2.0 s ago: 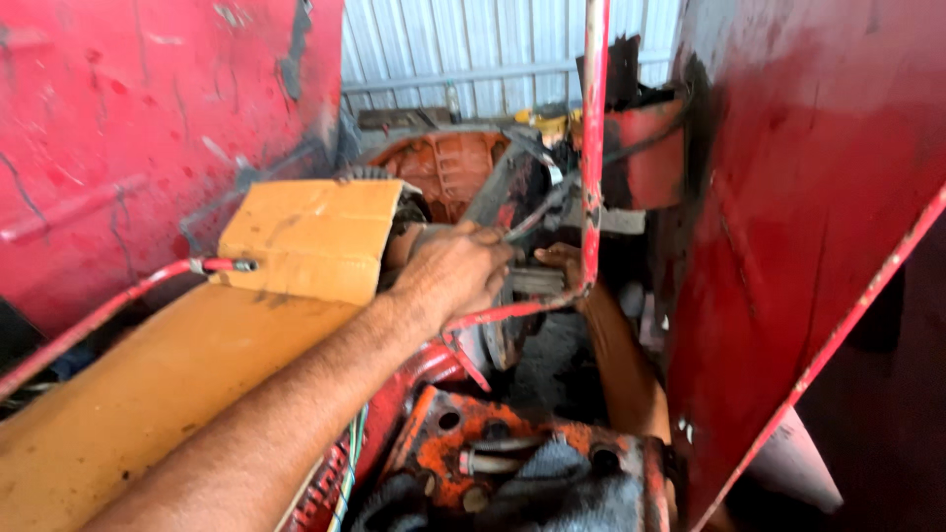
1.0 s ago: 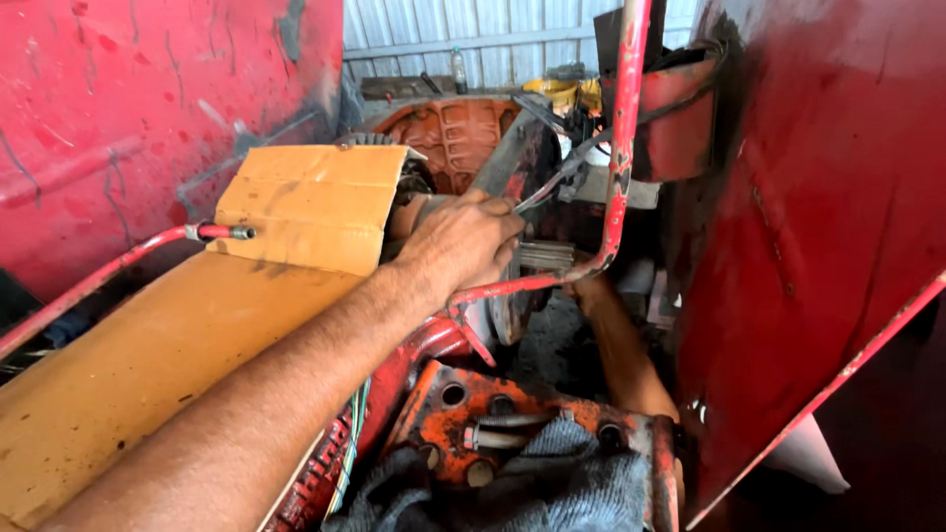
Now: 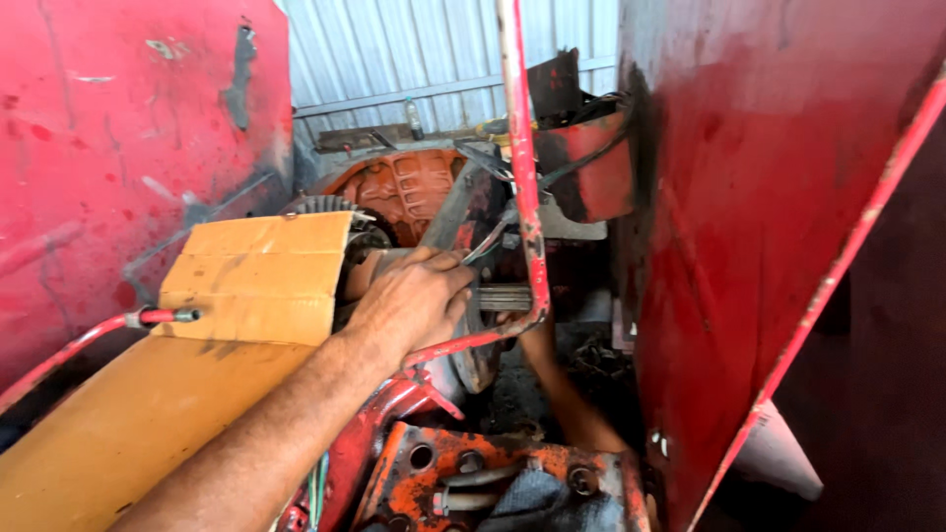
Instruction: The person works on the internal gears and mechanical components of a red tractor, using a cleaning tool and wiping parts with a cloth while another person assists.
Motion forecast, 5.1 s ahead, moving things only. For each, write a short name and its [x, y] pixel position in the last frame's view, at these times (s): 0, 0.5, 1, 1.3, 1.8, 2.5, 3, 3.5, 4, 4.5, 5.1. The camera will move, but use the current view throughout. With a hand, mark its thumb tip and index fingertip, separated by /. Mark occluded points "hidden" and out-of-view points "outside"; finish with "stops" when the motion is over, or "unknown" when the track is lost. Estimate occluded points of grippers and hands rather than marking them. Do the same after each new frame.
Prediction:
small dark bolt: hidden hidden hidden hidden hidden hidden hidden hidden [500, 338] [489, 299] hidden
right hand: [513, 301]/[512, 296] [504, 306]/[508, 302] [509, 316]/[510, 319] [511, 331]/[502, 323] [507, 330]/[501, 328] [501, 330]/[497, 335] [498, 337]/[497, 339] [498, 332]/[496, 342] [493, 329]/[492, 340] [482, 306]/[487, 309] [552, 269]/[549, 264]

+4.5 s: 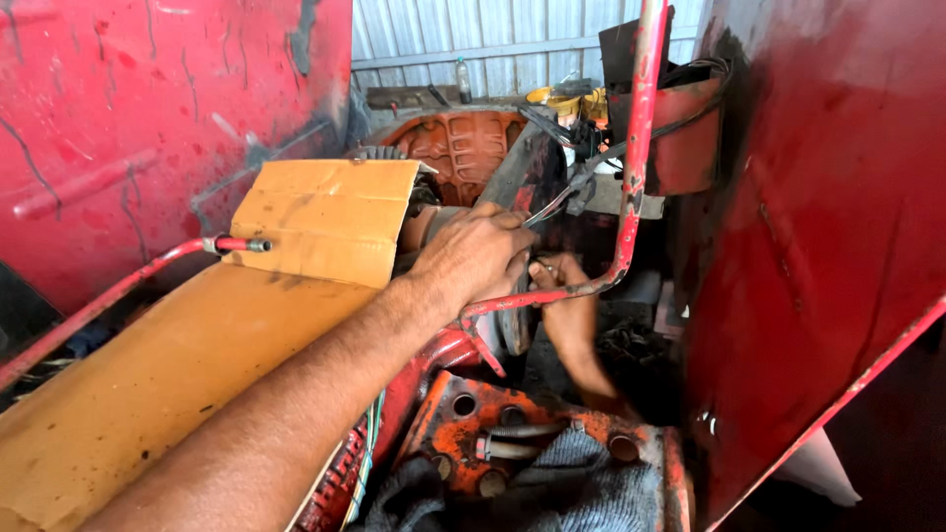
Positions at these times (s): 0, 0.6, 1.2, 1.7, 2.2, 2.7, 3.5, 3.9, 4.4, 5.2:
left hand: [519, 260]/[527, 247] [520, 255]/[520, 234] [519, 246]/[542, 214] [480, 283]/[538, 241] unknown
right hand: [533, 271]/[538, 275] [609, 242]/[606, 237] [626, 446]/[620, 423] [620, 483]/[612, 475] [627, 475]/[607, 463] [616, 448]/[584, 445] [603, 439]/[596, 452] [599, 449]/[598, 470] [591, 447]/[596, 470] [589, 519]/outside

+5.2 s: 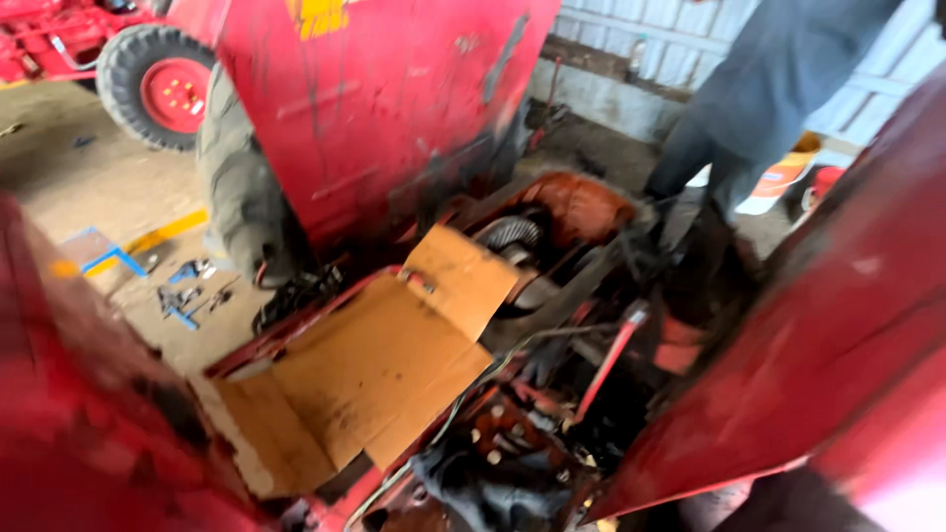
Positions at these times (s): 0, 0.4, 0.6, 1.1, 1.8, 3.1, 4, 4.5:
dark gray cloth rag: [480, 485] [480, 485] [480, 485] outside outside outside outside outside

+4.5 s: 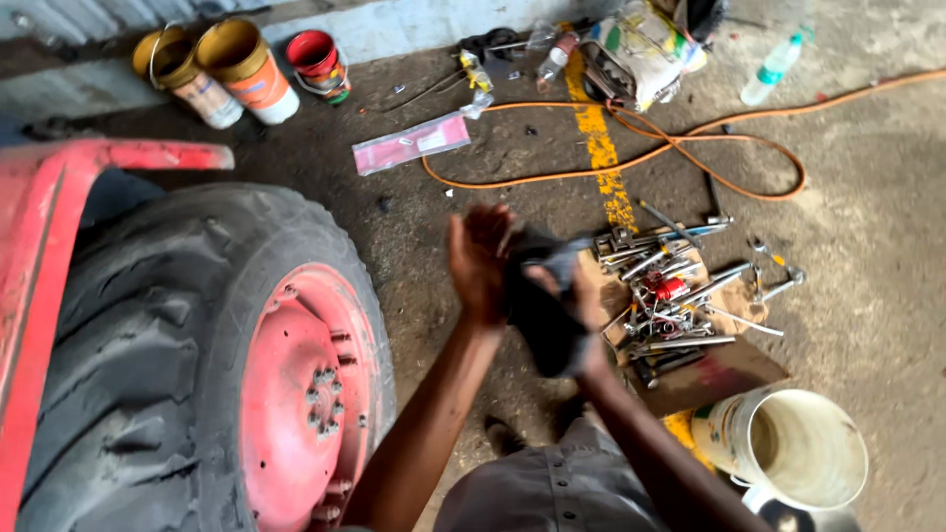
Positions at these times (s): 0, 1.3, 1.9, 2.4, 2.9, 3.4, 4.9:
dark gray cloth rag: [544, 303] [513, 210] [419, 172] outside outside [117, 35] outside
left hand: [446, 214]/[480, 202] [498, 138]/[520, 129] [385, 151]/[392, 143] outside outside outside outside
right hand: [533, 287]/[530, 282] [515, 195]/[511, 163] [421, 129]/[423, 162] [345, 24]/[295, 45] outside [96, 5]/[84, 52] unknown

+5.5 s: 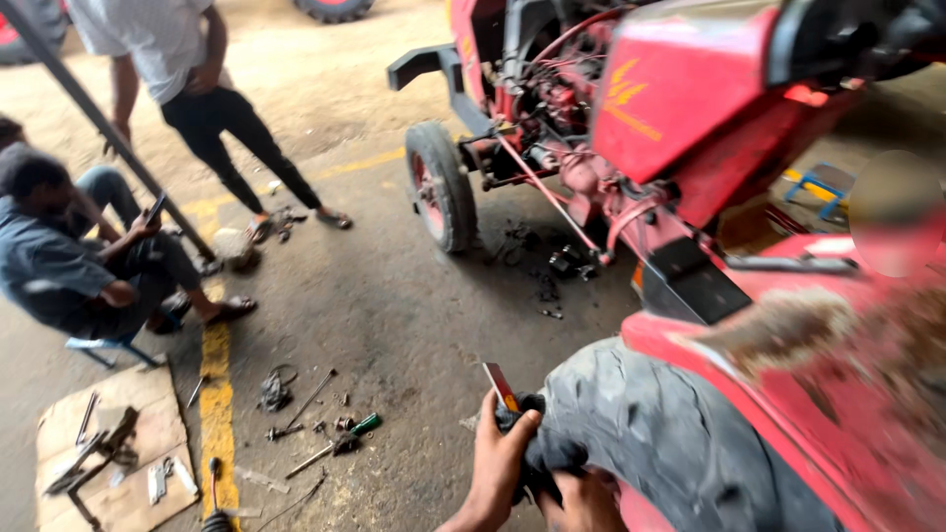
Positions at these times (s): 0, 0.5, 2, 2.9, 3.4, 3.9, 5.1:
dark gray cloth rag: [532, 451] [455, 299] [530, 157] [590, 147] [526, 210] [421, 304] outside
scraper with blue and red handle: [517, 421] [469, 342] [571, 168] [579, 189] [478, 257] [342, 356] outside
left hand: [534, 417]/[512, 388] [438, 271]/[444, 271] [533, 137]/[531, 148] [597, 145]/[616, 150] [538, 216]/[543, 228] [428, 330]/[426, 339] outside
right hand: [523, 477]/[526, 448] [467, 356]/[470, 344] [561, 141]/[554, 144] [590, 166]/[593, 173] [485, 248]/[499, 247] [338, 345]/[364, 356] outside

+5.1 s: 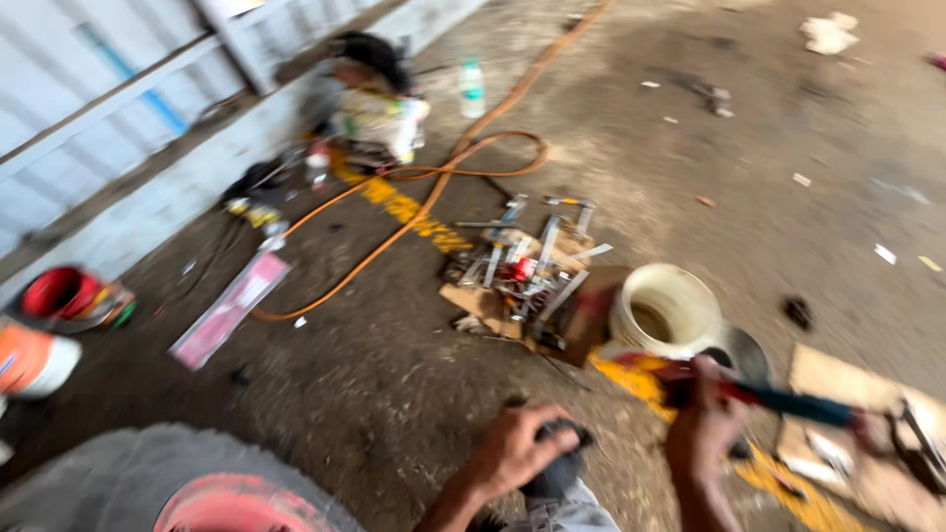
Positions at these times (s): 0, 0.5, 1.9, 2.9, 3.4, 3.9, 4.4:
dark gray cloth rag: [556, 458] [437, 247] [59, 223] outside outside outside outside
scraper with blue and red handle: [732, 390] [567, 207] [146, 142] outside outside outside outside
left hand: [570, 436]/[567, 420] [432, 230]/[431, 223] [36, 213]/[51, 214] outside outside outside outside
right hand: [708, 362]/[689, 370] [560, 198]/[546, 211] [143, 133]/[133, 146] outside outside outside outside

